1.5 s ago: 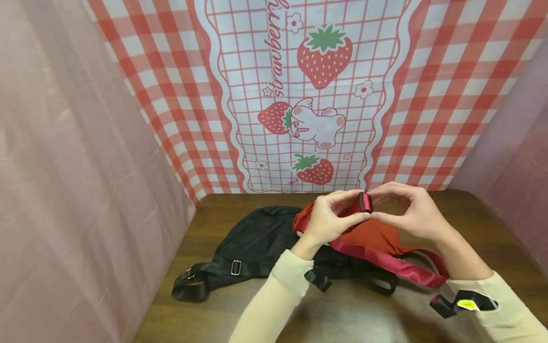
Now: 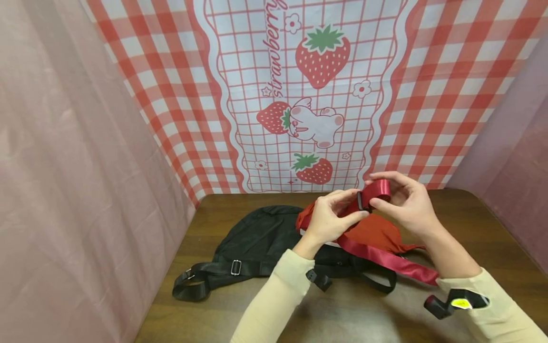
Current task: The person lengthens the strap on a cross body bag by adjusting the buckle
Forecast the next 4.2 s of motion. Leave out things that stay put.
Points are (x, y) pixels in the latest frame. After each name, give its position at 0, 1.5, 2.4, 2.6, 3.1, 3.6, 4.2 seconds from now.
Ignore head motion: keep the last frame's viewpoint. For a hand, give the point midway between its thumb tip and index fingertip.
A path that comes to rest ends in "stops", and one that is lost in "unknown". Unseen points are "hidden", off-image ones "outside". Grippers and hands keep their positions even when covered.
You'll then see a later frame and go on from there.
left hand: (368, 202) (362, 194) (358, 193) (361, 195) (366, 200) stops
right hand: (374, 189) (363, 214) (370, 204) (367, 197) (369, 196) (372, 186) (376, 179)

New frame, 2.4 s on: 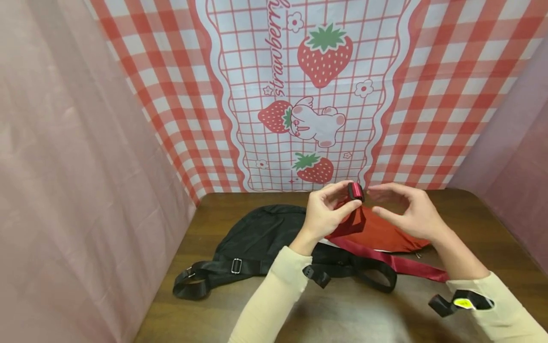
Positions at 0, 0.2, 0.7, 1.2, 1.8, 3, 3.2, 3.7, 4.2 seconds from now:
right hand: (372, 204) (369, 197) (371, 196) (374, 186) (377, 179) (365, 211) (368, 218) (371, 218) unknown

